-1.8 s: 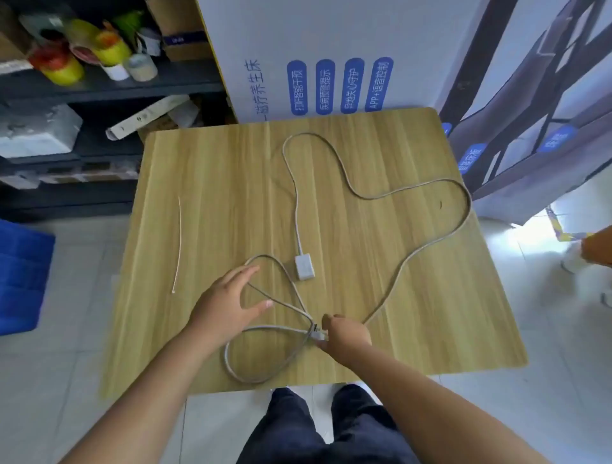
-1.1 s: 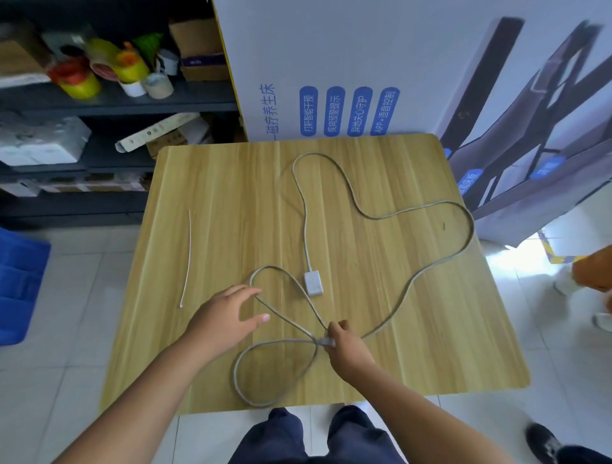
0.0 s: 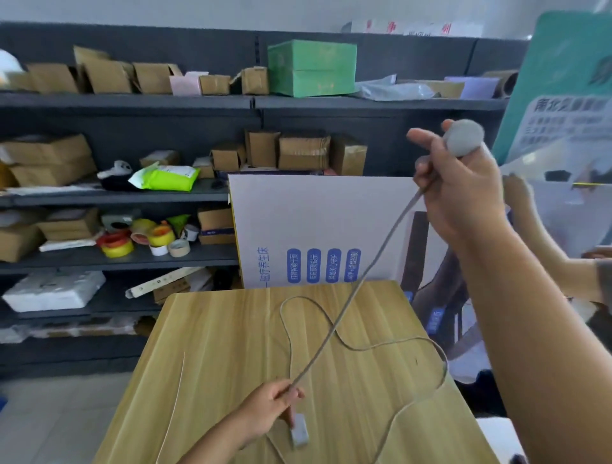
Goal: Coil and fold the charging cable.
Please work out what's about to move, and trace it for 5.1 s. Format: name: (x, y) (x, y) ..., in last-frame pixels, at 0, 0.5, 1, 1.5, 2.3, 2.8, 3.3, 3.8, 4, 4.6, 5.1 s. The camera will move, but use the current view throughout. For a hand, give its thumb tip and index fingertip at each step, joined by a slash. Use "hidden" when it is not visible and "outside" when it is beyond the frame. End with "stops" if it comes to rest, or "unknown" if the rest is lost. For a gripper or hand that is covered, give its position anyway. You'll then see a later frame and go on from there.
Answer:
grey charging cable: (349, 301) (328, 379) (341, 373) (340, 348) (361, 321) (377, 330) (336, 330) (407, 291) (412, 288) (351, 321) (386, 293)
left hand: (295, 393)/(303, 402) (306, 318)/(294, 304) (290, 309)/(285, 304) (318, 304)/(330, 306) (312, 403)/(312, 417) (275, 339)/(278, 338) (318, 280)/(295, 273) (285, 366)/(304, 352) (280, 368)/(302, 347) (319, 340)/(343, 314) (281, 402)/(288, 416)
right hand: (434, 141)/(441, 129) (316, 305)/(304, 319) (339, 298)/(335, 315) (328, 285)/(331, 296) (375, 248)/(372, 268) (364, 280)/(379, 287) (321, 302)/(325, 311) (424, 237)/(419, 255) (430, 234)/(425, 255) (321, 294)/(327, 292) (378, 238)/(384, 262)

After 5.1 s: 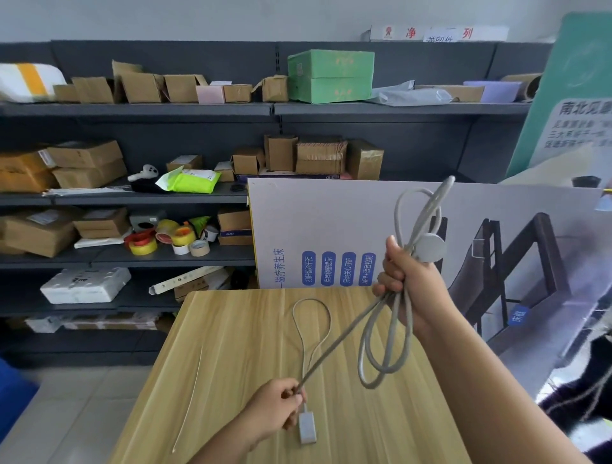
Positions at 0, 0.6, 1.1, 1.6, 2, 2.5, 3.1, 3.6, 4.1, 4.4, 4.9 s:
grey charging cable: (397, 292) (334, 346) (359, 322) (397, 294) (396, 297) (371, 312) (379, 289) (371, 287) (362, 306) (359, 315) (362, 304)
left hand: (293, 396)/(299, 410) (316, 313)/(321, 285) (310, 337)/(315, 295) (339, 324)/(333, 295) (337, 311)/(349, 308) (348, 282)/(354, 272) (330, 359)/(322, 377) (343, 365)/(352, 365) (328, 295)/(337, 281) (341, 308)/(347, 287) (322, 314)/(315, 292)
right hand: (389, 237)/(394, 261) (311, 314)/(302, 309) (330, 307)/(349, 317) (381, 268)/(401, 279) (373, 273)/(398, 286) (350, 287)/(355, 295) (361, 267)/(367, 271) (346, 276)/(357, 279) (344, 289)/(343, 291) (336, 295)/(332, 299) (339, 295)/(352, 302)

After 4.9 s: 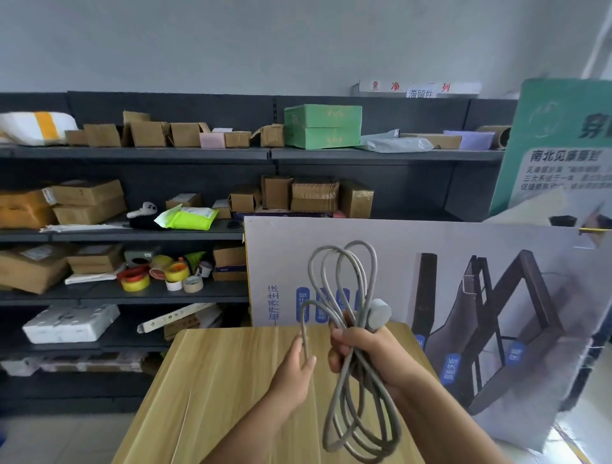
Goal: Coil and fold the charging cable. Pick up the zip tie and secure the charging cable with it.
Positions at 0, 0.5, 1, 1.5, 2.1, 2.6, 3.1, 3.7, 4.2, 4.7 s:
grey charging cable: (354, 344) (365, 344) (355, 347) (359, 341) (358, 344) (352, 341) (342, 366) (310, 409) (149, 427) outside
left hand: (316, 355)/(309, 331) (324, 323)/(334, 315) (304, 308)/(305, 322) (334, 375)/(339, 383) (331, 342)/(340, 325) (349, 349)/(352, 338) (346, 395)/(345, 355) (321, 419)/(327, 396) (166, 420)/(155, 436) outside
right hand: (331, 336)/(344, 343) (348, 331)/(349, 337) (334, 336)/(337, 335) (335, 327)/(344, 333) (339, 330)/(340, 324) (332, 331)/(335, 329) (321, 351)/(319, 346) (286, 398)/(286, 393) (208, 421)/(199, 418) outside

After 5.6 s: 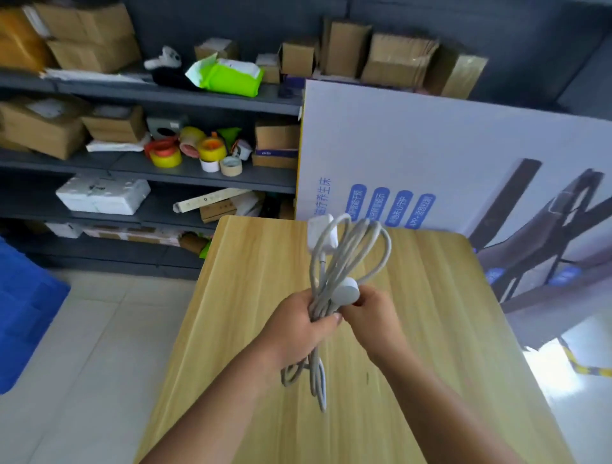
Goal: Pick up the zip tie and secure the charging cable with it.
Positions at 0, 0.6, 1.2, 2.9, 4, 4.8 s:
grey charging cable: (325, 301) (527, 331) (582, 346) (386, 269) (455, 305) (493, 310)
white zip tie: (363, 347) (534, 388) (491, 300) (456, 270) (485, 286) (486, 280)
left hand: (339, 313)/(333, 320) (553, 358)/(544, 330) (601, 358)/(596, 374) (413, 281)/(407, 277) (493, 310)/(484, 295) (549, 317)/(527, 293)
right hand: (336, 307)/(331, 310) (528, 333)/(517, 316) (582, 327)/(595, 293) (470, 304)/(459, 292) outside/(588, 285) (611, 323)/(602, 307)

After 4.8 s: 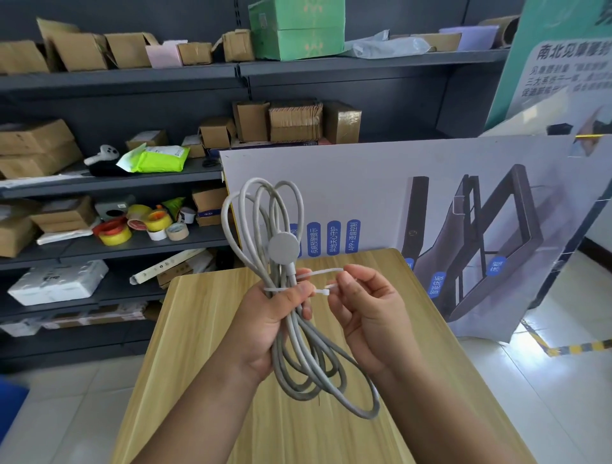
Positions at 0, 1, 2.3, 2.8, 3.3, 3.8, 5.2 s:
grey charging cable: (284, 292) (276, 277) (268, 275) (281, 267) (278, 267) (292, 275) (269, 272)
white zip tie: (314, 276) (309, 271) (308, 275) (328, 264) (326, 265) (344, 264) (340, 264)
left hand: (313, 287)/(313, 276) (302, 276)/(297, 267) (297, 274)/(287, 269) (310, 263)/(299, 254) (308, 262)/(298, 254) (319, 271)/(311, 256) (295, 269)/(292, 263)
right hand: (338, 280)/(340, 272) (330, 276)/(316, 263) (350, 284)/(353, 293) (351, 255)/(369, 235) (321, 265)/(329, 251) (332, 262)/(328, 269) (343, 257)/(342, 267)

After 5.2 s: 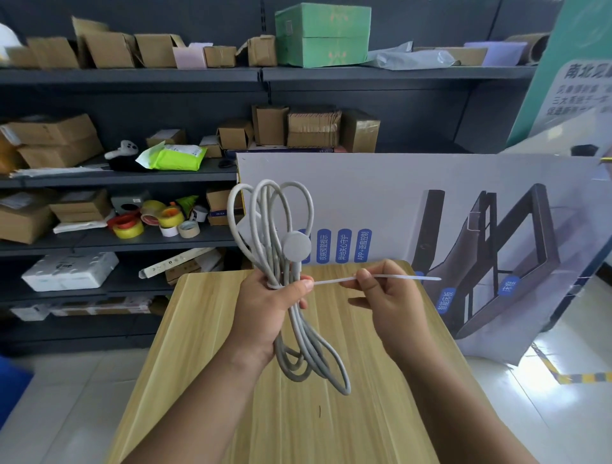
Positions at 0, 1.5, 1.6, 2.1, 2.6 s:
grey charging cable: (284, 282) (318, 293) (320, 304) (324, 334) (318, 401)
white zip tie: (356, 278) (331, 275) (333, 273) (329, 328) (317, 399)
left hand: (309, 280)/(307, 275) (252, 269)/(285, 269) (250, 280)/(273, 286) (256, 328)/(258, 319) (265, 401)/(265, 389)
right hand: (359, 272)/(357, 281) (378, 304)/(368, 290) (383, 303)/(371, 288) (381, 324)/(372, 308) (368, 400)/(359, 384)

